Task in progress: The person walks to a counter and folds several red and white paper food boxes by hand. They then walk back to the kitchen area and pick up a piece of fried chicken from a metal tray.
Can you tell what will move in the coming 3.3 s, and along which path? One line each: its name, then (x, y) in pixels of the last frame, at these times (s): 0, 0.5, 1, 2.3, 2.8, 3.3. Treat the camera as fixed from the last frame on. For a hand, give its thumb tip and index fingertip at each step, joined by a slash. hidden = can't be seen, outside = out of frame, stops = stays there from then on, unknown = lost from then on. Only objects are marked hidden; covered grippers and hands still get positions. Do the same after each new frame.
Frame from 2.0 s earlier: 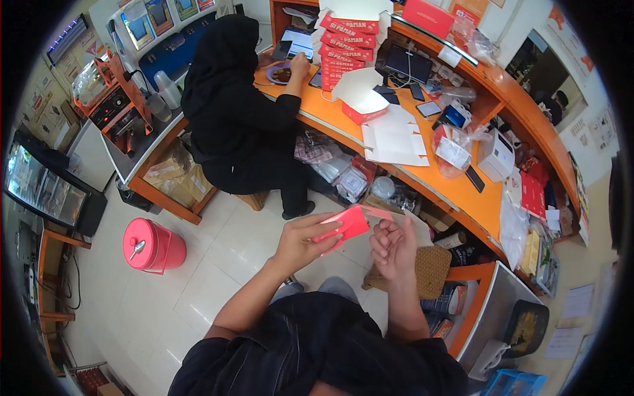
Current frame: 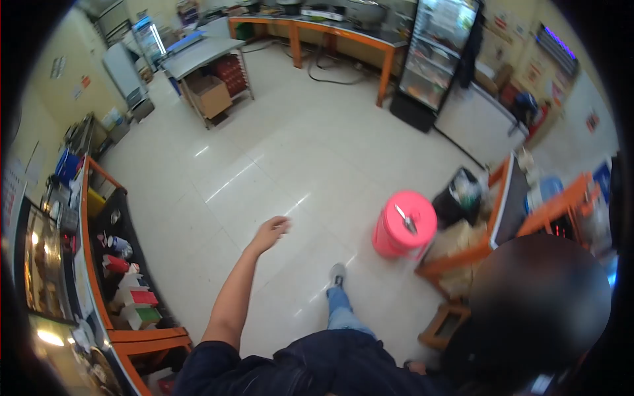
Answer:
left hand: (287, 226)/(288, 222) (271, 299)/(274, 302) (241, 134)/(242, 137) (255, 39)/(252, 43) (232, 32)/(233, 35) (239, 17)/(240, 20)
right hand: (406, 366)/(407, 367) (359, 142)/(361, 141) (345, 153)/(350, 158) (295, 54)/(299, 55) (264, 19)/(262, 21) (271, 19)/(270, 20)

